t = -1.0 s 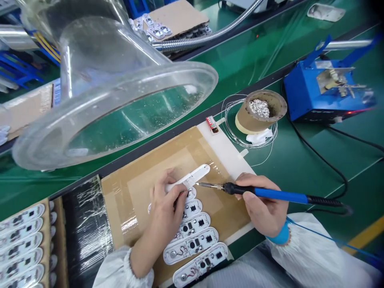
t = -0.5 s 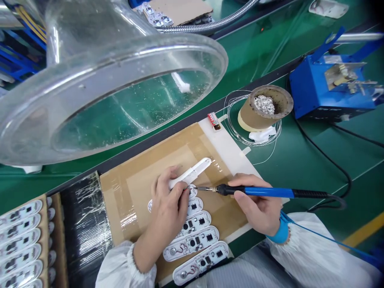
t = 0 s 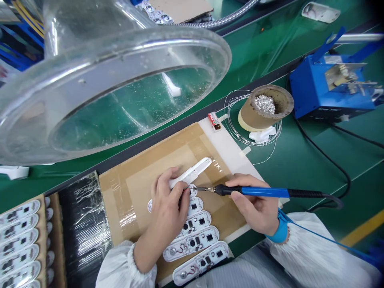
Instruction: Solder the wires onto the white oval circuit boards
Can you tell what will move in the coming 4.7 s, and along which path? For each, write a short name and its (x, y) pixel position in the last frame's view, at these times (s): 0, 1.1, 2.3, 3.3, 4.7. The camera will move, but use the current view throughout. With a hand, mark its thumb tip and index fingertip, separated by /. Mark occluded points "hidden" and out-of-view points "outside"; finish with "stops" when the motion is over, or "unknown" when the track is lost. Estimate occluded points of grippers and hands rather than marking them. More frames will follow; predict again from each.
blue soldering iron: (253, 191) (253, 190) (255, 189) (254, 189) (264, 186)
right hand: (231, 191)/(227, 187) (232, 189)/(228, 187) (233, 188)/(229, 185) (232, 188)/(228, 185) (243, 183)/(239, 180)

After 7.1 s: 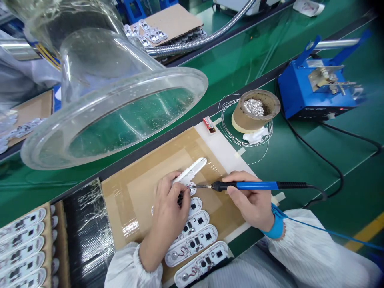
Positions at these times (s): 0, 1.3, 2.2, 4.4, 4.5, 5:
blue soldering iron: (246, 186) (251, 188) (253, 189) (250, 186) (253, 186) (255, 186)
white plastic handle with wires: (189, 173) (190, 173) (193, 172) outside stops
white plastic handle with wires: (251, 49) (251, 49) (251, 49) (118, 153) (121, 156) (131, 157)
white oval circuit board: (189, 190) (189, 190) (192, 190) (26, 142) stops
left hand: (184, 188)/(187, 194) (186, 189)/(189, 193) (185, 187)/(190, 192) (123, 168)/(131, 167) (127, 170)/(132, 167) (132, 172)/(140, 169)
right hand: (227, 185)/(223, 184) (232, 186)/(228, 186) (234, 186)/(230, 185) (239, 184)/(237, 180) stops

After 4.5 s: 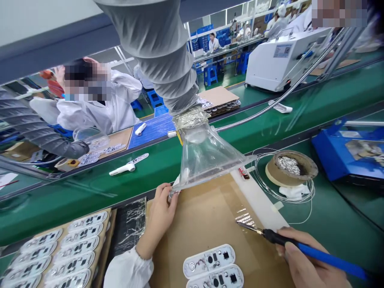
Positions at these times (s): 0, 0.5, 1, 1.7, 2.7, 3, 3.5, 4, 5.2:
blue soldering iron: (301, 249) (303, 248) (316, 252) (308, 264) (301, 261) (302, 261) (303, 261) (302, 262) (306, 263)
white plastic handle with wires: (178, 182) (183, 184) (200, 195) (234, 224) stops
left hand: (173, 194)/(175, 192) (176, 196)/(180, 195) (188, 210)/(192, 216) (219, 250)/(226, 253) (219, 249)/(225, 252) stops
right hand: (282, 239)/(278, 235) (283, 237)/(278, 234) (292, 239)/(286, 236) (284, 255)/(277, 252) (278, 254)/(273, 251) (279, 254)/(273, 249) (278, 253)/(273, 248) (277, 255)/(273, 249) (282, 256)/(277, 252)

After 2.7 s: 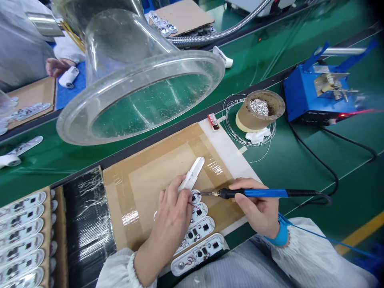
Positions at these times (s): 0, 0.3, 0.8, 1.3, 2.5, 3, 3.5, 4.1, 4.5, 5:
blue soldering iron: (252, 193) (253, 193) (253, 192) (252, 193) (256, 193) (260, 191) (262, 192) (257, 193) (252, 192) (253, 193)
left hand: (185, 199)/(190, 200) (184, 198)/(190, 201) (184, 197)/(190, 201) (185, 198)/(190, 202) (185, 197)/(191, 200) (188, 206)/(195, 202) (185, 204)/(197, 205) (188, 198)/(193, 203) stops
right hand: (234, 192)/(230, 191) (235, 192)/(230, 189) (234, 190)/(230, 188) (233, 192)/(230, 189) (237, 192)/(233, 191) (243, 189)/(238, 187) (242, 189)/(239, 187) (238, 191)/(235, 191) (234, 191)/(231, 190) (235, 192)/(232, 190)

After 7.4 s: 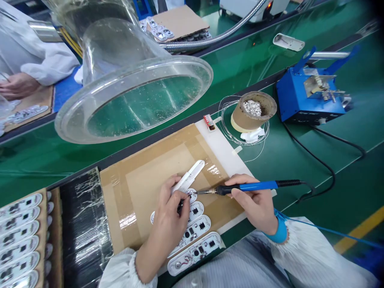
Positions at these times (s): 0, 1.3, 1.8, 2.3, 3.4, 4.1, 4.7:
blue soldering iron: (247, 186) (251, 186) (249, 193) (249, 193) (248, 191) (251, 190) (317, 119)
right hand: (231, 187)/(227, 186) (235, 186)/(231, 185) (233, 193)/(229, 191) (232, 193)/(228, 191) (232, 190)/(228, 190) (234, 189)/(230, 189) (312, 109)/(300, 113)

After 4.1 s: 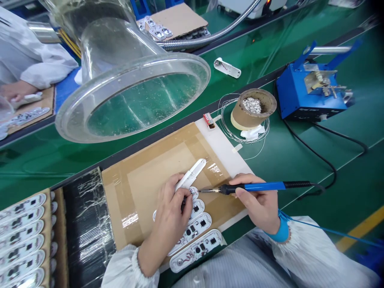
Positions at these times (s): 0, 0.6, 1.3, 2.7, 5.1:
blue soldering iron: (251, 187) (317, 115) (295, 120) (282, 125) (277, 127)
white plastic handle with wires: (190, 176) (191, 174) (188, 177) (49, 151) (49, 151)
white plastic handle with wires: (227, 68) (227, 68) (227, 68) (227, 68) (157, 152)
white oval circuit board: (192, 194) (192, 194) (187, 196) (70, 127) (70, 127)
white oval circuit board: (196, 208) (196, 208) (196, 208) (184, 216) (170, 204)
white oval circuit board: (193, 229) (193, 229) (193, 229) (190, 234) (176, 217)
white oval circuit board: (196, 250) (196, 250) (196, 250) (202, 251) (186, 224)
left hand: (187, 195)/(190, 197) (185, 193)/(189, 197) (182, 196)/(189, 192) (202, 255)/(202, 227) (140, 153)/(142, 156)
right hand: (234, 186)/(230, 186) (311, 105)/(300, 109) (290, 117)/(283, 118) (275, 122)/(270, 123) (267, 124)/(262, 127)

